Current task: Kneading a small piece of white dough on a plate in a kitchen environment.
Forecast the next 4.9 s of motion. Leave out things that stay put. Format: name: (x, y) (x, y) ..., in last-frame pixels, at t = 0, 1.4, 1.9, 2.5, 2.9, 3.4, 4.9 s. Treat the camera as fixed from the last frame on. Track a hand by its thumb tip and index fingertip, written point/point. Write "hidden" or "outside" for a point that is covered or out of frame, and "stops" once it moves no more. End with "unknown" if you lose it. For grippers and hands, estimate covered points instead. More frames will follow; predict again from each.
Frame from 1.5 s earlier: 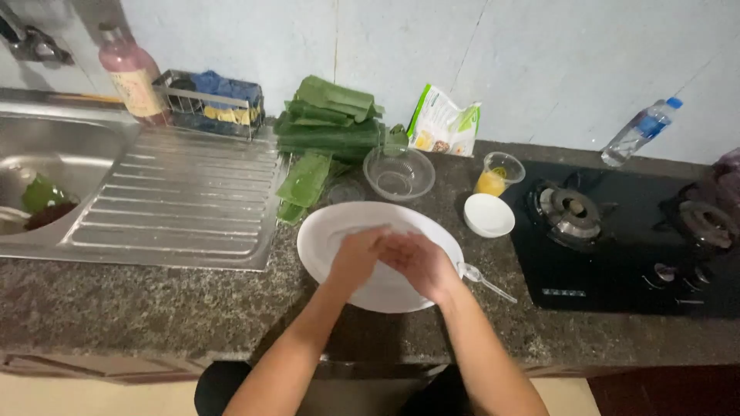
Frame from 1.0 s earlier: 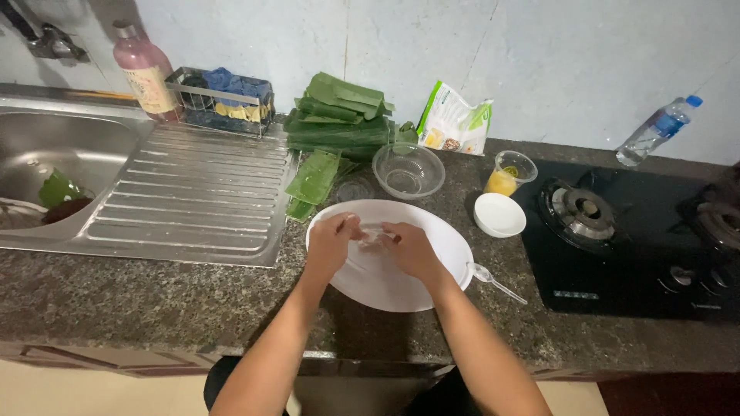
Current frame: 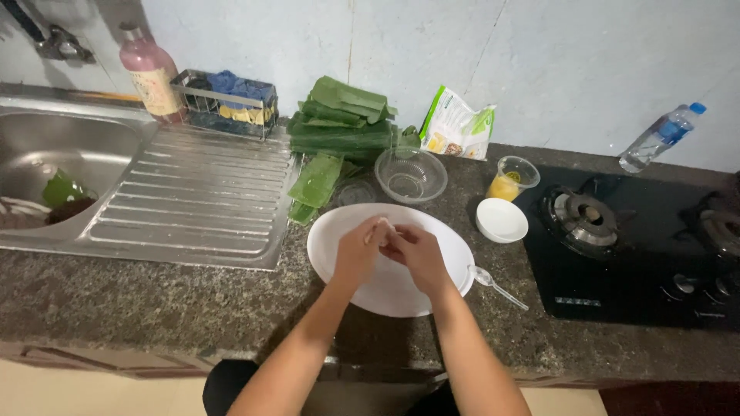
small piece of white dough: (384, 229) (397, 237) (401, 237) (391, 231) (397, 234) (397, 235) (409, 241)
left hand: (390, 222)/(387, 217) (395, 240)/(395, 242) (402, 245)/(401, 232) (395, 237)/(392, 232) (402, 233)/(395, 227) (404, 236)/(398, 234) (397, 256)/(408, 241)
right hand: (384, 229)/(388, 227) (400, 235)/(397, 231) (403, 237)/(402, 232) (401, 236)/(397, 236) (402, 234)/(396, 236) (401, 235)/(393, 238) (414, 234)/(401, 243)

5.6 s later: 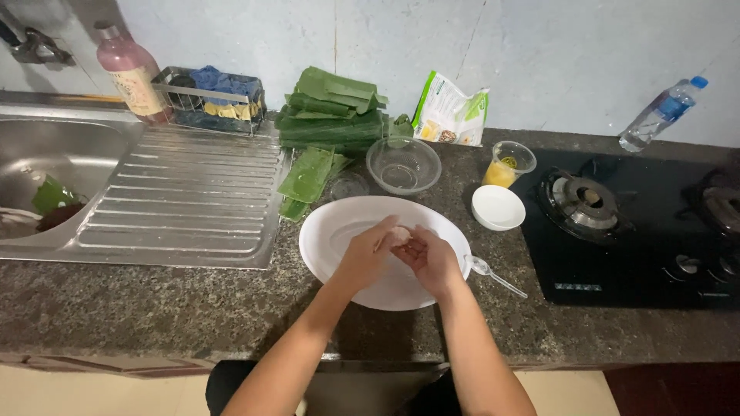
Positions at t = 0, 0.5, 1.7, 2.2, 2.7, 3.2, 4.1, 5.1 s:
left hand: (394, 233)/(396, 219) (405, 242)/(403, 233) (392, 224)/(390, 215) (384, 226)/(396, 227) (386, 232)/(395, 236) (383, 222)/(395, 224) (367, 208)/(381, 236) (382, 217)/(388, 226)
right hand: (415, 225)/(400, 229) (413, 227)/(399, 229) (419, 219)/(407, 215) (382, 238)/(391, 212) (389, 246)/(391, 223) (393, 235)/(392, 215) (373, 257)/(377, 218) (387, 248)/(384, 219)

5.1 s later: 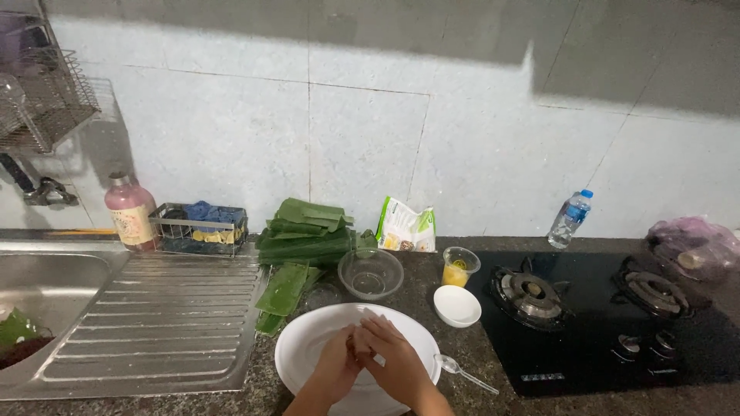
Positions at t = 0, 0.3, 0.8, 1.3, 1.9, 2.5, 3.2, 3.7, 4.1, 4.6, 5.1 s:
left hand: (354, 323)/(360, 332) (343, 323)/(354, 336) (345, 318)/(350, 346) (369, 331)/(378, 332) (370, 328)/(379, 335) (366, 331)/(378, 339) (367, 328)/(375, 334) (368, 328)/(375, 333) (361, 326)/(374, 338) (367, 328)/(377, 334) (368, 332)/(369, 335)
right hand: (360, 353)/(356, 324) (356, 361)/(351, 332) (363, 367)/(365, 331) (357, 371)/(360, 332) (360, 356)/(363, 334) (366, 350)/(364, 336) (367, 343)/(365, 326) (363, 341)/(364, 326) (367, 344)/(369, 329) (369, 340)/(374, 326) (361, 356)/(367, 327)

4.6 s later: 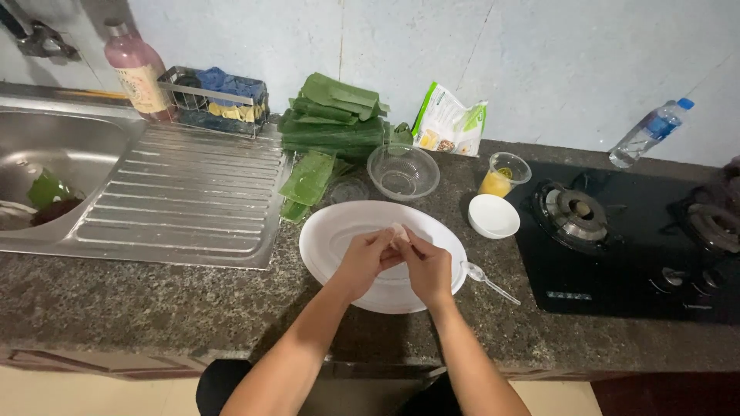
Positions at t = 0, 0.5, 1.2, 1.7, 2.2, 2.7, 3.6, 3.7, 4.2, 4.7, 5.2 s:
small piece of white dough: (399, 236) (396, 236) (398, 237) (395, 236) (393, 236) (396, 237) (397, 245) (396, 243) (392, 233) (384, 216) (388, 226)
left hand: (395, 228)/(405, 235) (396, 232)/(396, 235) (397, 229)/(401, 238) (394, 236)/(404, 242) (397, 235)/(399, 239) (399, 236)/(403, 247) (401, 241)/(402, 246) (401, 238)/(405, 244) (403, 234)/(405, 234) (390, 214)/(394, 216) (396, 225)/(399, 224)
right hand: (397, 240)/(403, 226) (386, 255)/(395, 227) (393, 246)/(402, 225) (398, 247)/(399, 227) (393, 253)/(396, 225) (398, 238)/(399, 224) (387, 269)/(397, 225) (390, 264)/(399, 227) (395, 243)/(394, 220) (391, 229)/(387, 205) (391, 241)/(386, 216)

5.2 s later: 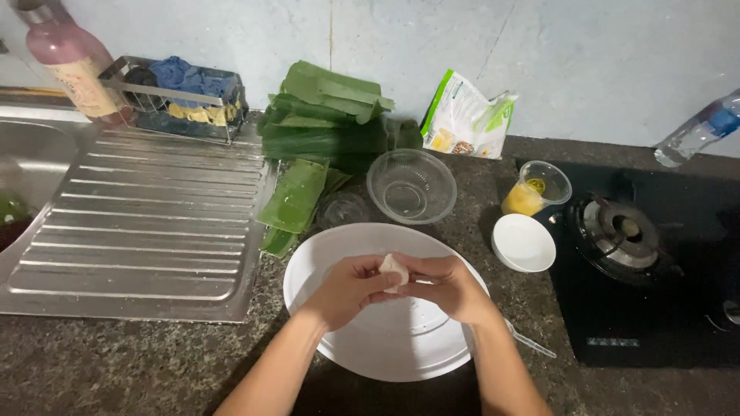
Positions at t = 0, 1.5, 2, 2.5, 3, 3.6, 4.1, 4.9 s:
small piece of white dough: (393, 273) (386, 263) (391, 267) (380, 261) (334, 250) hidden hidden hidden
left hand: (404, 277)/(408, 272) (401, 269)/(409, 270) (387, 258)/(406, 277) (376, 251)/(390, 250) (329, 220)/(339, 249) (352, 234)/(371, 242) (358, 240)/(364, 238) (382, 271)/(386, 247)
right hand: (398, 290)/(391, 256) (394, 293)/(391, 255) (403, 282)/(395, 259) (411, 274)/(402, 246) (407, 283)/(403, 265) (394, 298)/(382, 273) (390, 276)/(385, 258) (405, 259)/(397, 236)

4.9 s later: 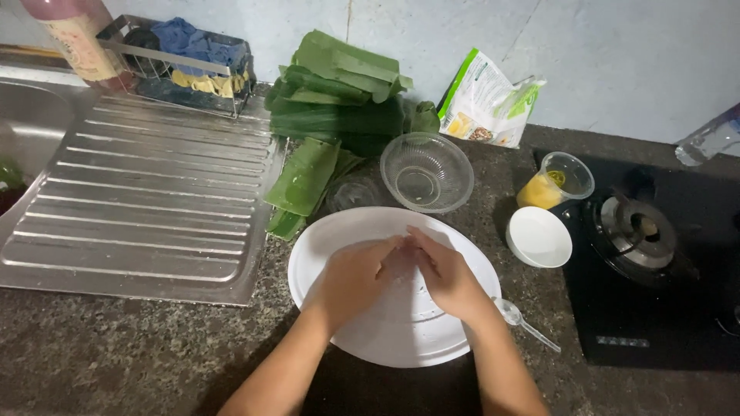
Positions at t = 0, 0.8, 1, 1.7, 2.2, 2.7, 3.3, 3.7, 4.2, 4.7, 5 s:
small piece of white dough: hidden hidden hidden hidden hidden hidden hidden (394, 265) (385, 285) (377, 285) (373, 288)
left hand: (395, 262)/(399, 237) (376, 236)/(383, 231) (368, 233)/(378, 227) (367, 241)/(376, 237) (364, 242)/(377, 240) (361, 243)/(374, 239) (378, 249)/(382, 242) (396, 261)/(395, 246) (370, 246)/(379, 240) (374, 264)/(389, 255) (375, 262)/(390, 251)
right hand: (418, 250)/(411, 225) (397, 279)/(386, 256) (397, 264)/(383, 241) (380, 309)/(380, 266) (366, 312)/(373, 269) (426, 302)/(434, 265) (433, 329)/(420, 292) (422, 307)/(423, 278) (375, 295)/(380, 274) (377, 306)/(373, 289) (371, 306)/(368, 318)

